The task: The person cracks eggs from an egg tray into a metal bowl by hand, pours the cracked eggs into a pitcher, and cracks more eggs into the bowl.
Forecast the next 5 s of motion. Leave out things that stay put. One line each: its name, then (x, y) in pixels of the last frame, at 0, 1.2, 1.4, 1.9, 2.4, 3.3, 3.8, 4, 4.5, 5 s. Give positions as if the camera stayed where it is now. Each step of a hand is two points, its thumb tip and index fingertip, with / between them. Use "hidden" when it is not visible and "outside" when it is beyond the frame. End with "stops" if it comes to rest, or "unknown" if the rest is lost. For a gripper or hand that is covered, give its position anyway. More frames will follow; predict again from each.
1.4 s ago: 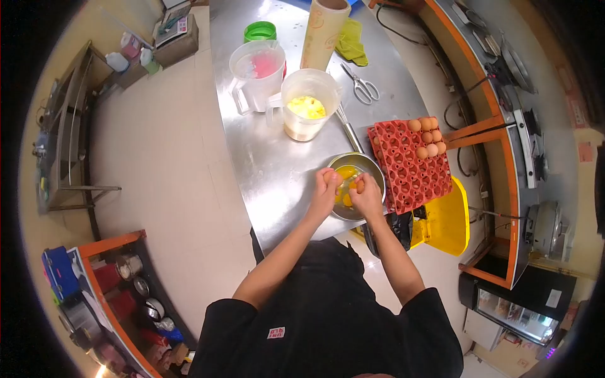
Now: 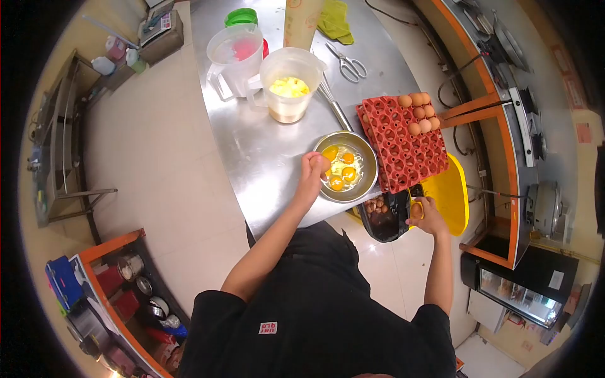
brown egg: (322, 164) (316, 165) (315, 165) (324, 160) (331, 164) (325, 164) (335, 169) (336, 167) (343, 158) (330, 156)
brown egg: (405, 101) (405, 101) (405, 101) (405, 101) (405, 101) (409, 106) (364, 164) (380, 166) (358, 163) (355, 163)
left hand: (317, 157)/(320, 154) (310, 159)/(315, 154) (310, 159)/(312, 156) (319, 156)/(320, 151) (331, 161)/(331, 153) (318, 158)/(322, 155) (330, 160)/(333, 159) (334, 159)/(335, 157) (346, 156)/(343, 150) (329, 151)/(329, 148)
right hand: (414, 217)/(419, 200) (355, 173)/(355, 168) (354, 170)/(355, 166) (377, 171)/(381, 169) (437, 200)/(438, 198) (410, 107)/(407, 99) (372, 161)/(363, 159) (387, 158)/(378, 157) (366, 155)/(358, 154) (351, 164)/(356, 158)

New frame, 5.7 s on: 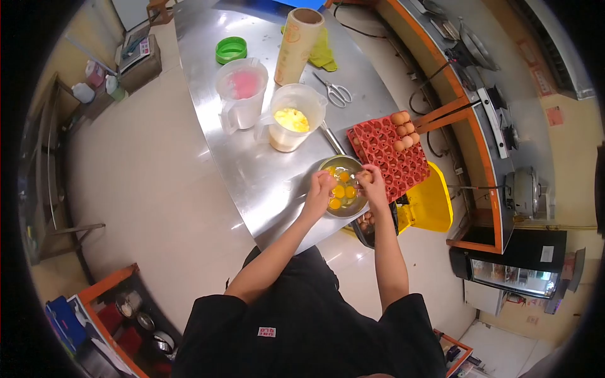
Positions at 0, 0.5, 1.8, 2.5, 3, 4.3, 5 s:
brown egg: (399, 146) (399, 146) (348, 183) (350, 187) (357, 177) hidden hidden
pale brown egg: (407, 142) (407, 142) (407, 142) (407, 142) (407, 142) (370, 176) (349, 182)
right hand: (357, 177)/(363, 169) (413, 168)/(420, 161) (353, 179)/(347, 176) (348, 190)/(352, 175) (354, 183)/(358, 171) (375, 171)/(372, 164) (347, 182)/(347, 176)

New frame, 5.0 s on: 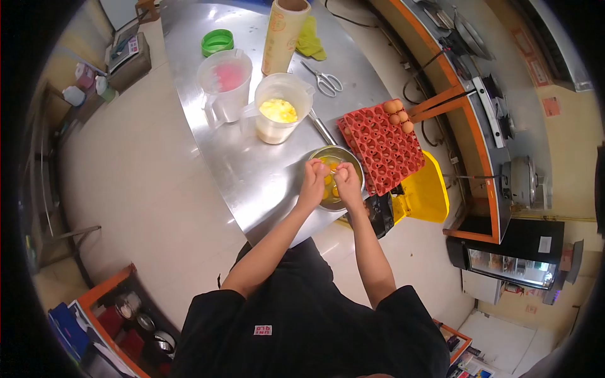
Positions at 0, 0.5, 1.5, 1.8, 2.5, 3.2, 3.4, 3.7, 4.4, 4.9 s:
pale brown egg: (341, 174) (334, 175) (371, 172) (370, 174) hidden hidden hidden hidden hidden hidden
brown egg: (407, 127) (407, 127) (407, 127) (407, 127) (409, 124) (340, 168) (340, 168) (346, 170) (339, 174) (352, 159)
right hand: (338, 174)/(338, 167) (332, 178)/(335, 170) (368, 179)/(371, 152) (364, 179)/(371, 166) (401, 125)/(410, 121) (345, 165)/(340, 163) (344, 164)/(338, 163) (340, 172)/(343, 165) (336, 182)/(338, 169) (349, 172)/(349, 148)

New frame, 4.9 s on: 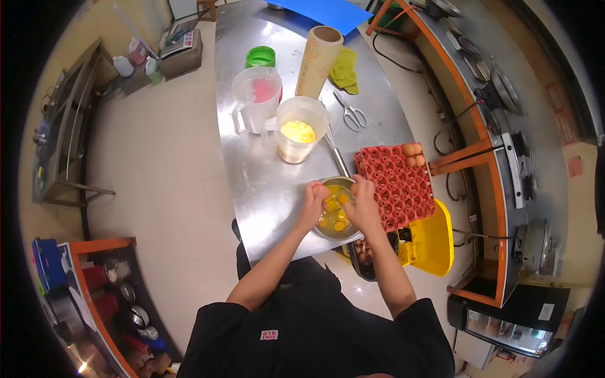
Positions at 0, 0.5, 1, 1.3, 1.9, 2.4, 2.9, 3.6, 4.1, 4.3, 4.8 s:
brown egg: (321, 192) (330, 194) (324, 195) (325, 194) (350, 195) (374, 197) (379, 196) (346, 201) (338, 197) (336, 197) (333, 198)
brown egg: (355, 189) (413, 242) hidden hidden hidden hidden hidden hidden hidden hidden hidden
brown egg: (420, 160) (420, 160) (421, 158) (430, 160) (359, 205) hidden hidden (357, 212) (355, 203) (363, 204) (353, 203)
left hand: (320, 188)/(321, 185) (329, 189)/(330, 187) (324, 190)/(324, 188) (325, 189)/(327, 187) (344, 183)/(347, 177) (215, 288)/(214, 279) (222, 281)/(218, 271) (328, 205)/(328, 190) (335, 191)/(336, 190) (337, 193)/(335, 192) (332, 195)/(330, 192)
right hand: (351, 201)/(355, 179) (419, 232)/(423, 214) (416, 155)/(421, 154) (427, 158)/(432, 156) (347, 204)/(351, 191) (372, 202)/(372, 196) (377, 202)/(377, 196) (344, 210)/(350, 197) (353, 201)/(351, 195) (368, 198)/(364, 194) (349, 203)/(350, 197)

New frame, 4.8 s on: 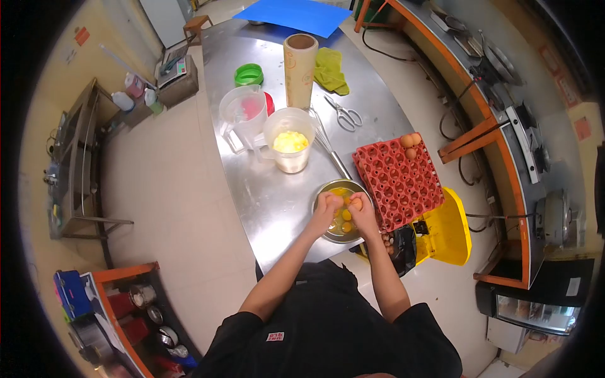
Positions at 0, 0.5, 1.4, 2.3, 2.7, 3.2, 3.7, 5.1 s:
brown egg: (410, 153) (410, 153) (411, 153) (361, 202) (358, 203) (360, 210) (363, 204) (360, 215)
left hand: (333, 199)/(332, 195) (326, 197)/(326, 195) (327, 198)/(327, 196) (335, 203)/(334, 201) (332, 202)/(333, 201) (331, 200)/(339, 204) (336, 202)/(339, 205) (337, 201)/(344, 212)
right hand: (350, 204)/(351, 198) (353, 211)/(358, 188) (407, 153)/(415, 144) (365, 194)/(359, 195) (359, 197)/(354, 198) (363, 201)/(356, 200) (368, 199)/(362, 193) (349, 213)/(349, 206)

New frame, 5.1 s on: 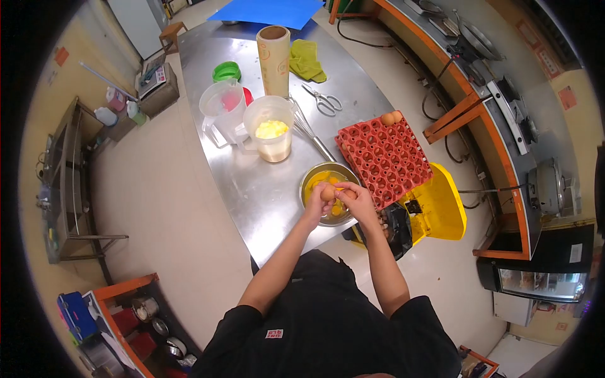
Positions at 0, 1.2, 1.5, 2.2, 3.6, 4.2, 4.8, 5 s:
brown egg: (328, 193) (335, 184) (337, 181) (329, 184) (418, 210) hidden hidden hidden
brown egg: (348, 194) (364, 185) (365, 185) (360, 183) (438, 227) (428, 243) (382, 197) (384, 182)
brown egg: (388, 119) (388, 119) (388, 119) (388, 119) (388, 119) (390, 117) (348, 169) (328, 179)
left hand: (323, 183)/(332, 193) (343, 193)/(334, 180) (345, 190)/(339, 176) (328, 194)/(329, 178) (413, 224)/(422, 201) (396, 127)/(396, 113) (348, 164)/(347, 161) (329, 175)/(327, 170)
right hand: (336, 193)/(336, 187) (358, 182)/(358, 179) (359, 183)/(358, 180) (353, 181)/(355, 178) (443, 216)/(439, 215) (436, 237)/(430, 236) (389, 189)/(382, 188) (392, 174)/(384, 174)

